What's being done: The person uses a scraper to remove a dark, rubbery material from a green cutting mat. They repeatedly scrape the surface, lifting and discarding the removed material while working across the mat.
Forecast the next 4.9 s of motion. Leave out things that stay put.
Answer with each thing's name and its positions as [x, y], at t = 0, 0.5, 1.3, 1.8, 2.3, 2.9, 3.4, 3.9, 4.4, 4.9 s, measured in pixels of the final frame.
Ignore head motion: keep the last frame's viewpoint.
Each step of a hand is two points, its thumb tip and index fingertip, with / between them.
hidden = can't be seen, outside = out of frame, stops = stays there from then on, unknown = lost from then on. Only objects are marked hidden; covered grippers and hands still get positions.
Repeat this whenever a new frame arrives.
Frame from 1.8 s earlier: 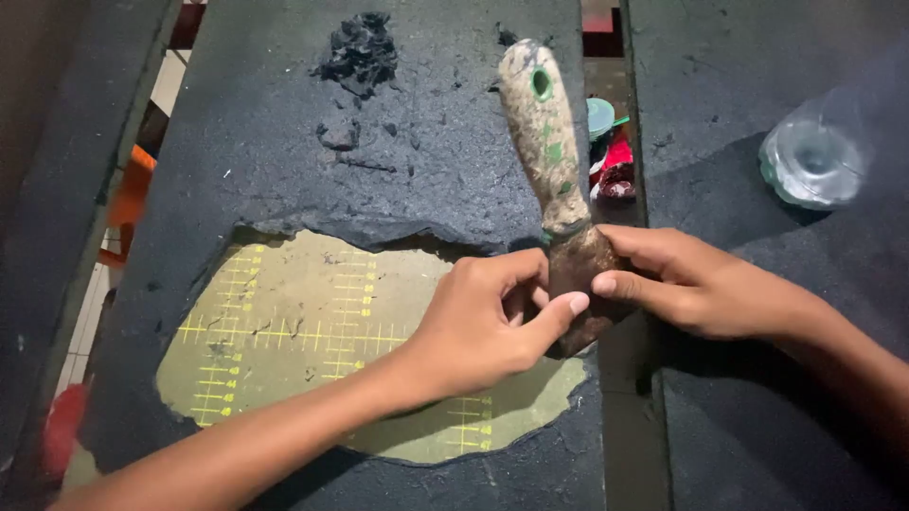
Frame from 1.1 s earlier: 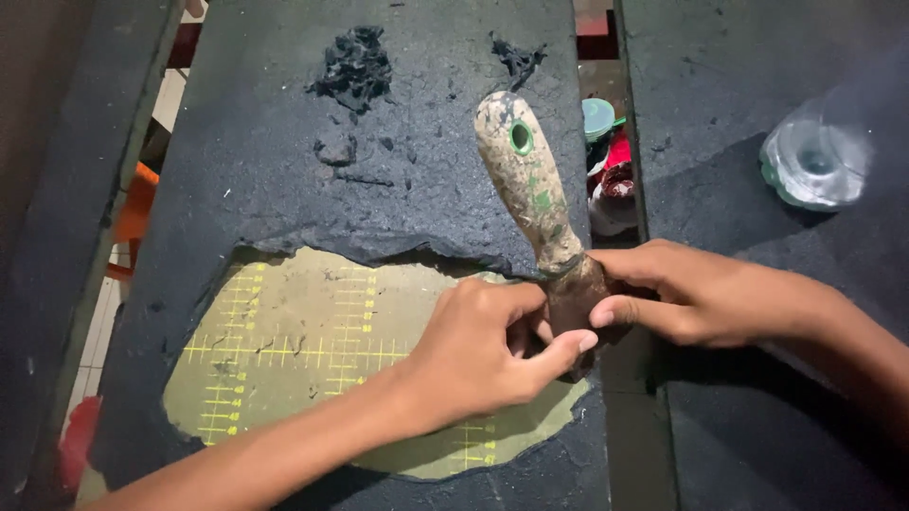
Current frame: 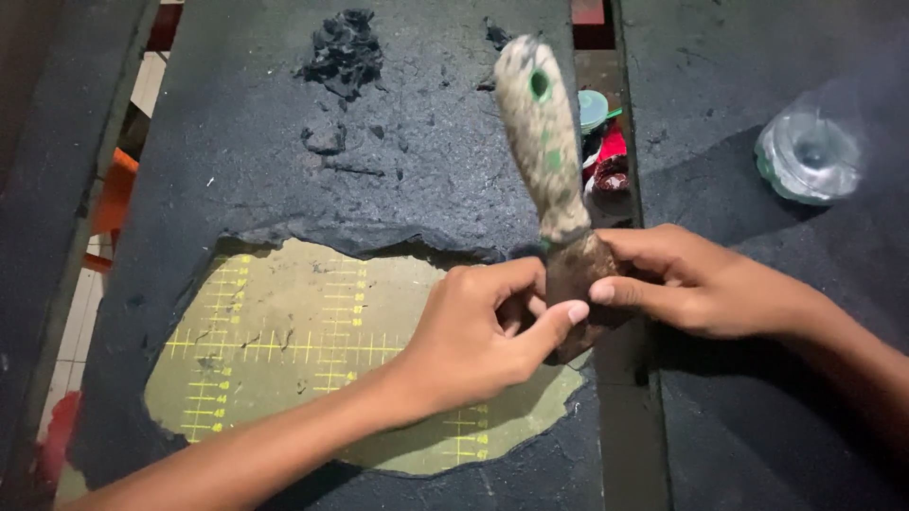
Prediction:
paint-stained scraper with green and beige handle: [562, 213] [558, 239] [580, 213] [616, 179] [757, 239] [735, 243] [721, 255] [707, 222] [684, 244] [676, 250]
left hand: [577, 309]/[524, 327] [582, 332]/[524, 350] [581, 311]/[548, 326] [592, 296]/[545, 321] [610, 319]/[609, 306] [621, 334]/[595, 326] [619, 356]/[581, 342] [621, 316]/[587, 316] [597, 347]/[554, 332] [591, 362]/[539, 335]
right hand: [592, 291]/[584, 303] [593, 313]/[591, 320] [595, 290]/[599, 296] [622, 319]/[647, 319] [663, 333]/[663, 343] [645, 340]/[678, 353] [635, 359]/[689, 368] [639, 322]/[636, 318] [622, 344]/[651, 348] [616, 360]/[626, 349]

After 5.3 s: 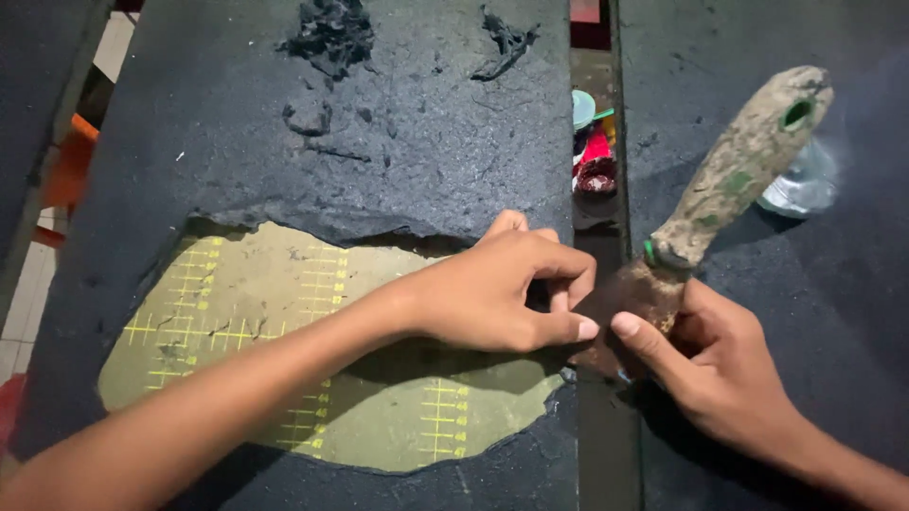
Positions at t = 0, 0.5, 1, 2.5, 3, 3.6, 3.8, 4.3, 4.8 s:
paint-stained scraper with green and beige handle: [686, 233] [664, 248] [688, 223] [673, 211] [659, 225] [649, 236] [658, 225] [659, 245] [639, 258]
left hand: [591, 330]/[557, 318] [579, 364]/[536, 334] [598, 320]/[564, 316] [606, 333]/[570, 315] [601, 351]/[560, 329] [595, 365]/[550, 343] [597, 343]/[551, 337] [595, 367]/[554, 345] [586, 385]/[543, 361]
right hand: [626, 324]/[628, 315] [606, 346]/[593, 326] [628, 314]/[629, 308] [633, 301]/[620, 293] [626, 327]/[620, 321] [620, 338]/[619, 338] [629, 328]/[620, 321] [622, 347]/[611, 339] [615, 360]/[660, 373]

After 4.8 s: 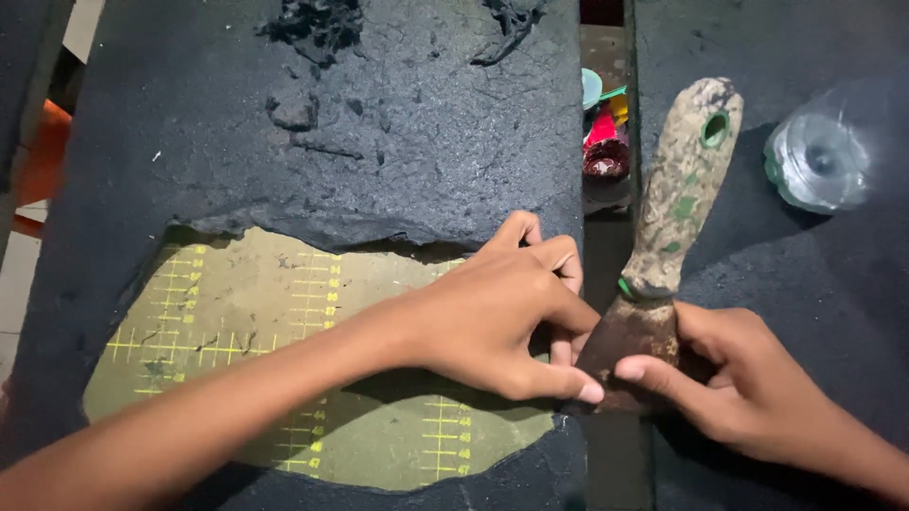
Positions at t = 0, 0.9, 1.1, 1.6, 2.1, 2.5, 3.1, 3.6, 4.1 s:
paint-stained scraper with green and beige handle: [655, 261] [667, 262] [671, 269] [683, 242] [656, 256] [666, 252] [639, 268] [634, 274] [675, 251]
left hand: [599, 404]/[551, 375] [593, 403]/[547, 377] [584, 415]/[544, 376] [608, 377]/[559, 360] [603, 399]/[556, 373] [602, 393]/[552, 372] [578, 421]/[525, 376] [573, 429]/[524, 383] [600, 388]/[536, 364]
right hand: [626, 367]/[674, 380] [623, 374]/[612, 352] [619, 386]/[675, 391] [637, 344]/[623, 330] [622, 363]/[645, 367] [625, 356]/[629, 351] [604, 375]/[662, 376] [602, 387]/[612, 372] [631, 352]/[615, 327]

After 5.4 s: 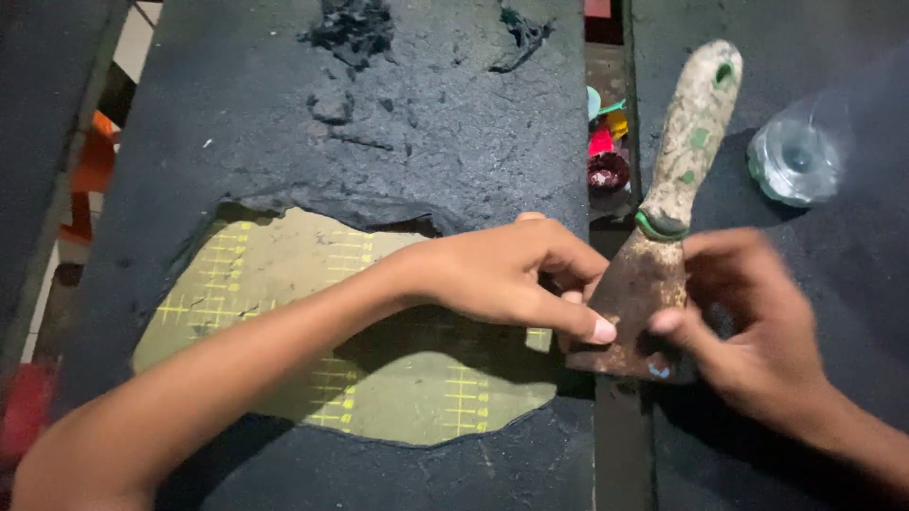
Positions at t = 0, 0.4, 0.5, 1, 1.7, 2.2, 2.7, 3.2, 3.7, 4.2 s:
paint-stained scraper with green and beige handle: [668, 210] [747, 272] [746, 328] [599, 383] [676, 418] [644, 445] [643, 456] [655, 441] [651, 413] [661, 421]
left hand: [608, 341]/[585, 345] [495, 347]/[472, 352] [475, 358]/[457, 375] [434, 259]/[465, 209] [502, 216]/[477, 209] [571, 359]/[543, 369] [596, 387]/[572, 391] [618, 353]/[598, 354] [614, 344]/[585, 351] [614, 353]/[586, 352]
right hand: [661, 311]/[684, 253] [647, 335]/[726, 270] [627, 353]/[640, 295] [619, 449]/[581, 345] [646, 470]/[593, 370] [642, 442]/[578, 383] [622, 396]/[617, 362] [637, 417]/[617, 354] [643, 393]/[616, 330] [659, 402]/[619, 340]

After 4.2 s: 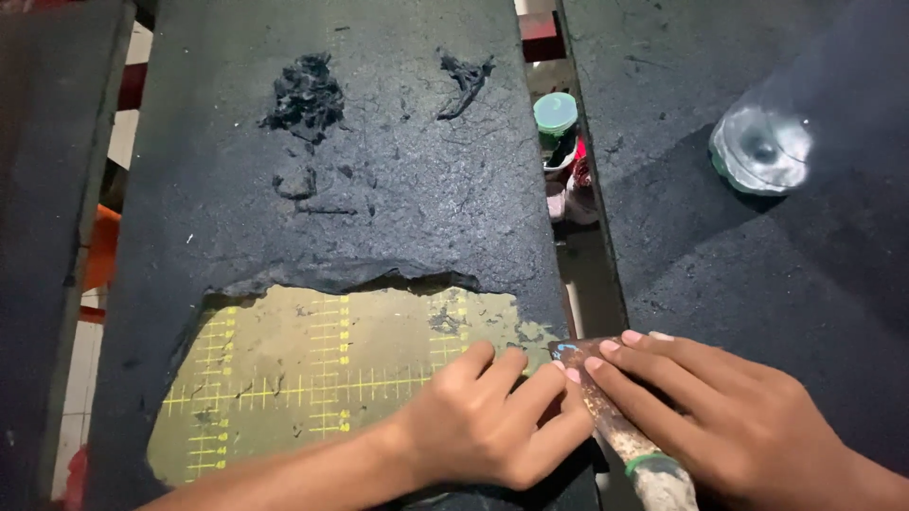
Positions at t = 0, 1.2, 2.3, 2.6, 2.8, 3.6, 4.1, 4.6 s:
paint-stained scraper with green and beige handle: [643, 457] [639, 445] [625, 437] [624, 422] [625, 420] [586, 430] [578, 480] [554, 438]
left hand: [580, 394]/[560, 392] [578, 370]/[547, 405] [566, 356]/[536, 399] [562, 344]/[538, 378] [565, 351]/[544, 373] [542, 354]/[525, 383] [547, 380]/[528, 386] [532, 348]/[518, 354]
right hand: [643, 434]/[598, 370] [620, 403]/[598, 352] [604, 390]/[585, 339] [605, 372]/[581, 324] [607, 366]/[580, 326] [568, 367]/[554, 328] [571, 419]/[564, 388] [553, 363]/[536, 338]

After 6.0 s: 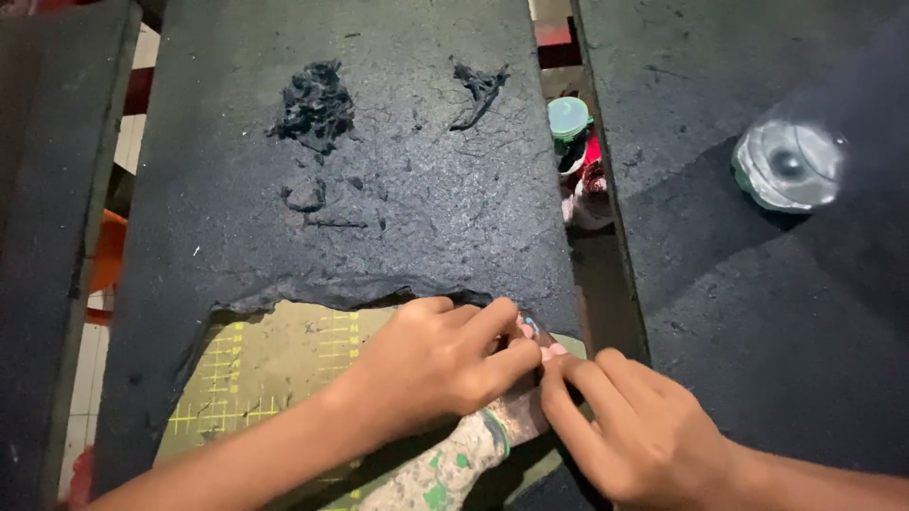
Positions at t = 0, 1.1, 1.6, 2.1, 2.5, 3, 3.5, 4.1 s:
paint-stained scraper with green and beige handle: [483, 437] [530, 482] [613, 491] [620, 464] [629, 486] [636, 460] [632, 500] [623, 439]
left hand: [522, 334]/[516, 351] [548, 389]/[553, 392] [568, 390]/[535, 418] [571, 363]/[546, 395] [573, 384]/[558, 407] [580, 370]/[568, 385] [575, 403]/[575, 400] [560, 342]/[550, 366]
right hand: [550, 374]/[550, 360] [568, 426]/[580, 417] [613, 404]/[594, 369] [613, 386]/[593, 348] [615, 401]/[600, 370] [621, 375]/[597, 345] [619, 407]/[596, 382] [600, 377]/[584, 338]

